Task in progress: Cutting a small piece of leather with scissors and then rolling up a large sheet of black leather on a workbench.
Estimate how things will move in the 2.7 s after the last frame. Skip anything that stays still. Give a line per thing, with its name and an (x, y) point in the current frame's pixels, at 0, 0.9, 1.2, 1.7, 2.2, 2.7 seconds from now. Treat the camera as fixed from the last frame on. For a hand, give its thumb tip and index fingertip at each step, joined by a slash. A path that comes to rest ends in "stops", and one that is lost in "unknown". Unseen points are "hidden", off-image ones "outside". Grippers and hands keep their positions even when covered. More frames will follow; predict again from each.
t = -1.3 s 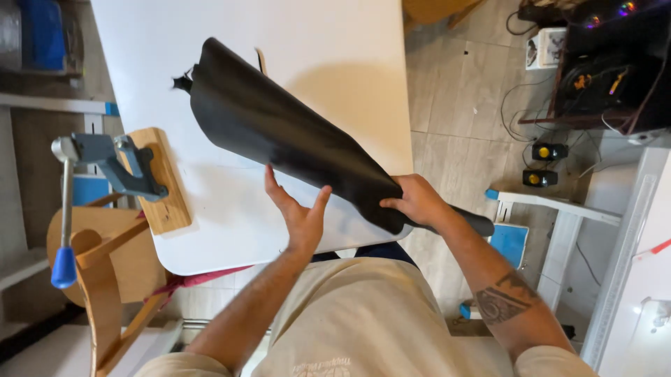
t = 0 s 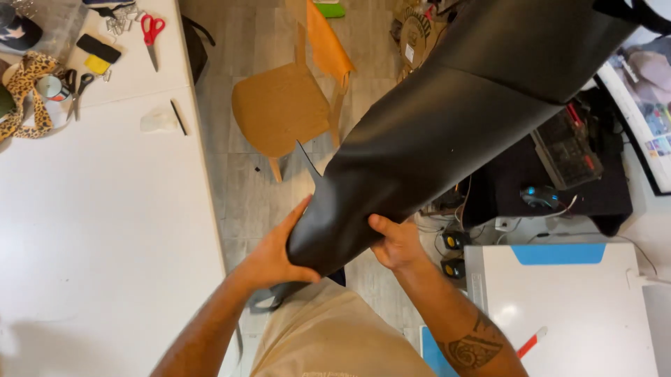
rolled black leather sheet: (404, 152) (268, 62) (259, 35) outside outside outside
left hand: (327, 290)/(306, 198) (247, 115)/(225, 77) (315, 111)/(290, 99) outside outside outside
right hand: (369, 224)/(373, 198) (294, 64)/(285, 67) (290, 7)/(272, 11) outside outside outside

